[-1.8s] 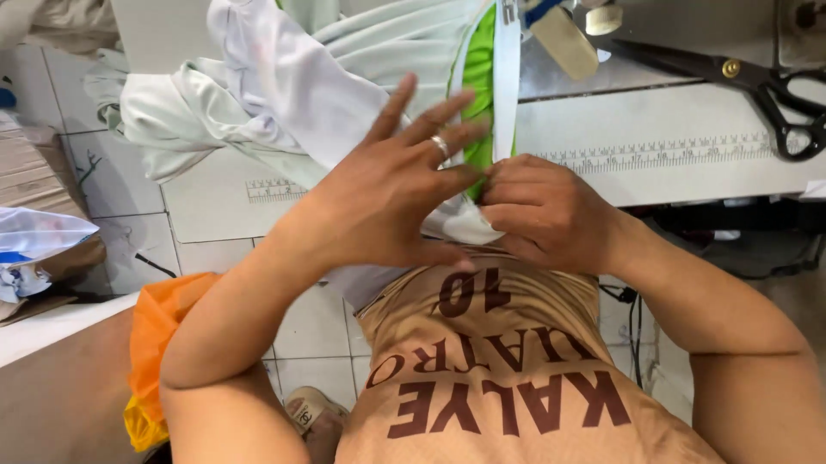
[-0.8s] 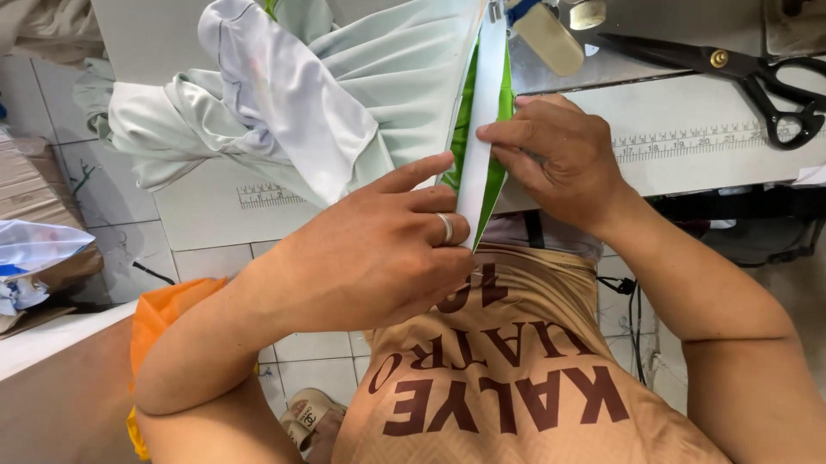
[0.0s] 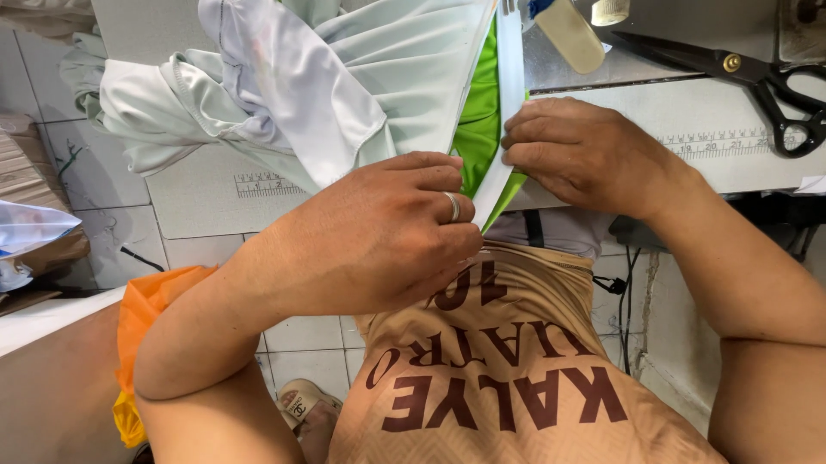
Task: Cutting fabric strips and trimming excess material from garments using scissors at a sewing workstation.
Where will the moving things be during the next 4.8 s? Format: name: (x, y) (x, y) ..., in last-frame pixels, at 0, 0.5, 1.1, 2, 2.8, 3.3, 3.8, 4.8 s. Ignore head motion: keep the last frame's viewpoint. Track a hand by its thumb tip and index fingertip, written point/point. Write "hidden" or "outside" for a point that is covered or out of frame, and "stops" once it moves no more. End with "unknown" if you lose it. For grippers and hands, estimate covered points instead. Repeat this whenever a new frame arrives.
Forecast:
white and green jersey garment: (342, 84) (327, 82) (329, 88) (361, 95) (335, 102) (331, 109) (319, 91) (324, 112)
left hand: (485, 250)/(425, 260) (478, 113)/(447, 92) (491, 124)/(510, 92) (407, 70)/(346, 56) (489, 171)/(494, 151) (492, 146)/(508, 119) (486, 89)/(506, 56) (506, 152)/(498, 138)
right hand: (513, 157)/(506, 160) (518, 171)/(518, 165) (511, 167)/(510, 162) (496, 87)/(502, 84) (497, 214)/(492, 209) (500, 196)/(500, 189) (502, 140)/(503, 136) (497, 179)/(502, 177)

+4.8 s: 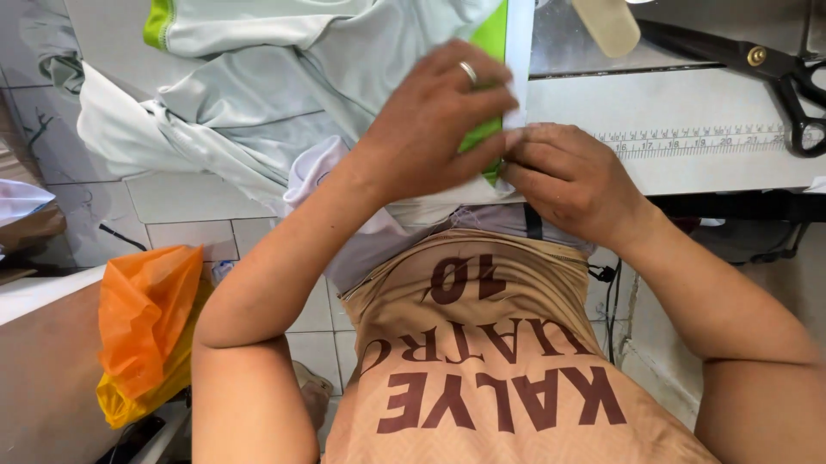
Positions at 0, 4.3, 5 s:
white and green jersey garment: (316, 90) (237, 108) (236, 120)
black tailor scissors: (761, 62) (779, 56) (569, 101)
left hand: (513, 141)/(505, 126) (426, 85)/outside (432, 94)/outside
right hand: (501, 170)/(507, 169) (805, 131)/outside (576, 191)/(623, 135)

